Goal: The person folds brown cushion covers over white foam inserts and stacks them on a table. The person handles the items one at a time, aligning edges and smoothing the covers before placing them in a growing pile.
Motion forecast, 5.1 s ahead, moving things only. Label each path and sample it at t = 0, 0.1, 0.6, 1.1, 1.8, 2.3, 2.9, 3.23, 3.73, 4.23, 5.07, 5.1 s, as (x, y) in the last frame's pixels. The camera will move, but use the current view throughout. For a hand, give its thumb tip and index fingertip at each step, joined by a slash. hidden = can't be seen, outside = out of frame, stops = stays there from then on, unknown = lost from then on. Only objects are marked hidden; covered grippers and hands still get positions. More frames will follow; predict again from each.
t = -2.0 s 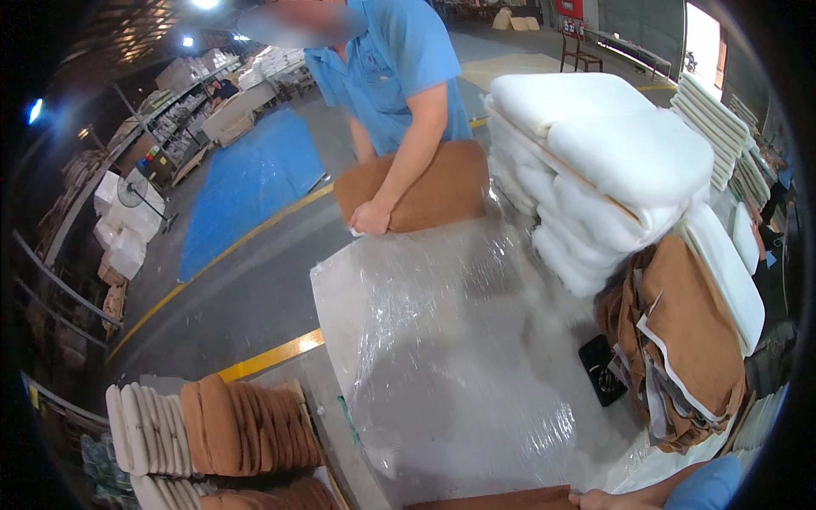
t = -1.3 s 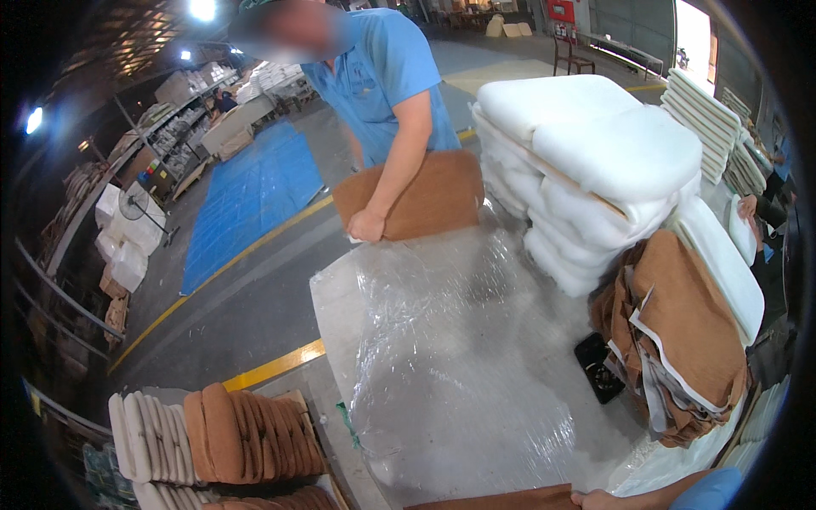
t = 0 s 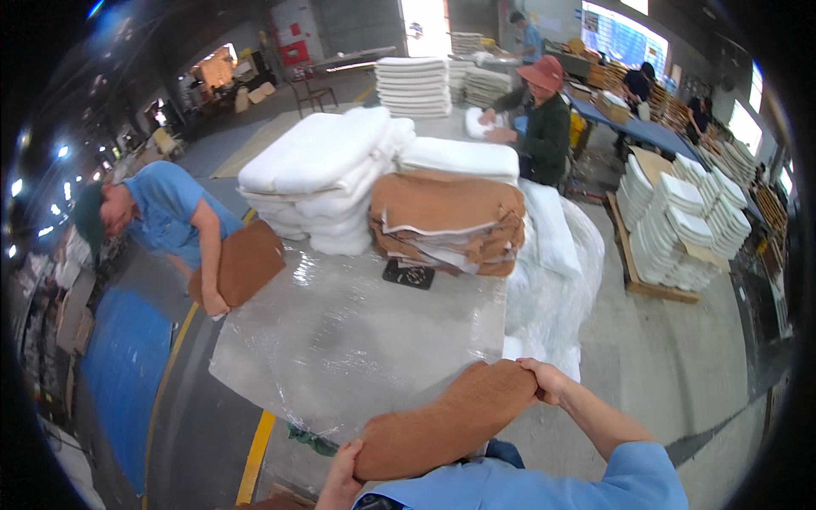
brown-covered foam cushion: (444, 423) (443, 429) (445, 434) (444, 429) (424, 362) (434, 367) (431, 374) (437, 365) (437, 367) (438, 364) stops
left hand: (363, 440)/(371, 439) (361, 442)/(366, 439) (373, 434)/(375, 441) (364, 412)/(359, 419) (356, 271)/(374, 273) (416, 339)/(407, 320) (422, 373)/(416, 349) (410, 307)/(397, 292) (413, 270)/(416, 286) (413, 282)/(417, 290) (420, 303)/(421, 310) (419, 299)/(420, 308)
right hand: (522, 362)/(511, 366) (521, 377)/(511, 381) (493, 396)/(500, 408) (488, 384)/(488, 394) (450, 456)/(475, 396) (465, 390)/(471, 356) (444, 363)/(443, 373) (432, 308)/(443, 309) (423, 277)/(423, 293) (424, 285)/(429, 296) (433, 281)/(433, 267) (432, 282)/(429, 266)

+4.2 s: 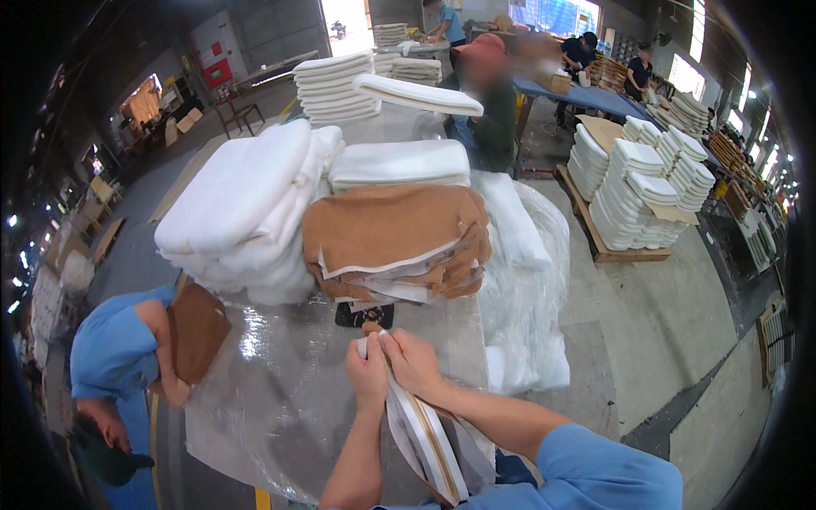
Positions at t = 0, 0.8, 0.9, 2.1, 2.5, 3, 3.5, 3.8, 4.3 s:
brown-covered foam cushion: (422, 422) (425, 416) (425, 416) (451, 411) (423, 432) (442, 472) (450, 465) (449, 459) (440, 448)
left hand: (371, 335)/(377, 340) (384, 357)/(387, 364) (382, 354)/(385, 362) (363, 446)/(382, 438) (322, 460)/(342, 459) (356, 506)/(365, 503) (414, 445)/(400, 429) (428, 440)/(415, 435) (394, 430)/(390, 434)
right hand: (384, 338)/(393, 348) (394, 331)/(390, 314) (392, 333)/(385, 313) (525, 321)/(509, 329) (517, 357)/(493, 373) (507, 417)/(500, 417) (468, 402)/(474, 396) (464, 395)/(462, 391) (454, 393)/(448, 400)

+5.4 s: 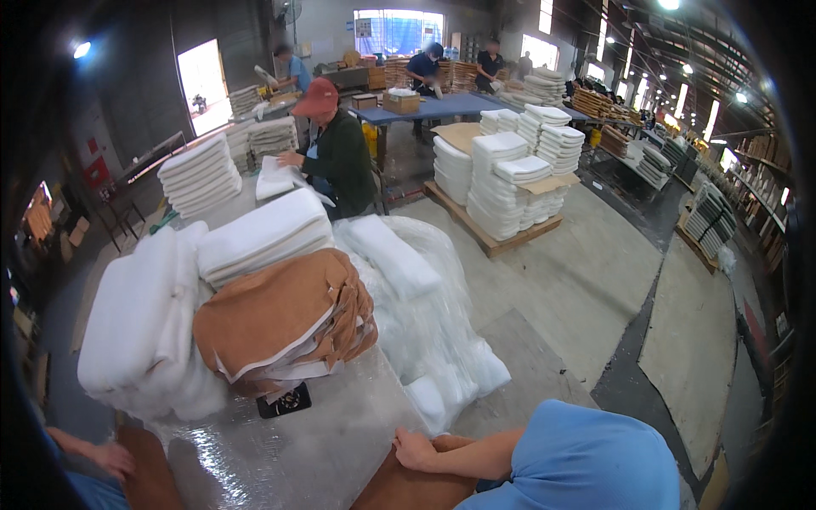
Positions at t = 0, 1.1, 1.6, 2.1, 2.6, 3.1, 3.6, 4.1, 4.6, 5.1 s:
brown-covered foam cushion: (411, 487) (422, 477) (417, 491) (411, 487) (429, 497) (442, 490) (421, 501) (403, 499) (374, 476) (345, 484)
left hand: (362, 509)/outside (377, 463)/(372, 465) (355, 492)/(354, 501) outside outside/(339, 508) outside/(341, 509) (341, 508)/(334, 502) outside outside outside
right hand: (395, 438)/(401, 437) (391, 431)/(396, 431) (400, 433)/(405, 433) (436, 430)/(438, 412) (444, 476)/(452, 465) (443, 470)/(460, 463) (429, 446)/(436, 448) (452, 409)/(435, 430) (407, 300)/(369, 325) (339, 361)/(324, 370)

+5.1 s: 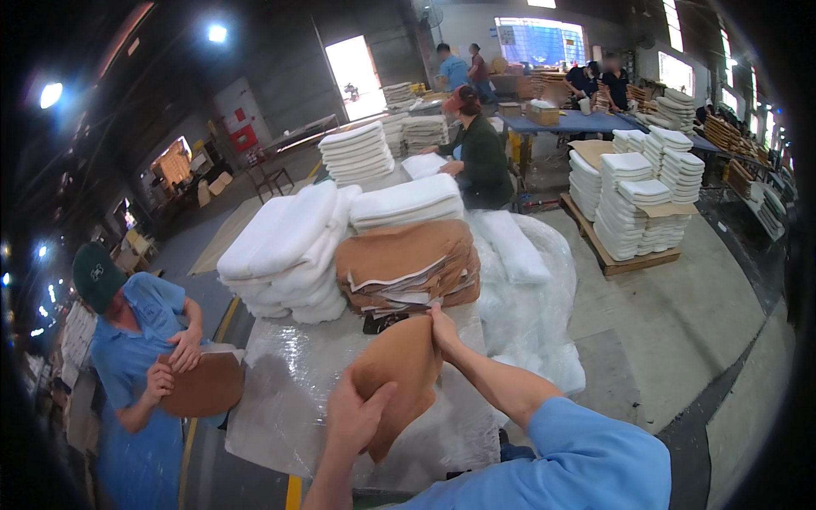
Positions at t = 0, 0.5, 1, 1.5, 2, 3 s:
brown-covered foam cushion: (398, 380) (393, 368) (441, 329) (407, 380) (382, 406) (409, 412)
left hand: (389, 386)/(359, 365) (398, 382)/(371, 349) (396, 350)/(384, 333) (344, 345)/(363, 343) (346, 381)/(345, 377) (280, 420)/(301, 410)
right hand: (432, 299)/(420, 308) (406, 311)/(391, 317) (496, 284)/(473, 289) (440, 399)/(451, 359) (442, 430)/(423, 392) (495, 351)/(478, 343)

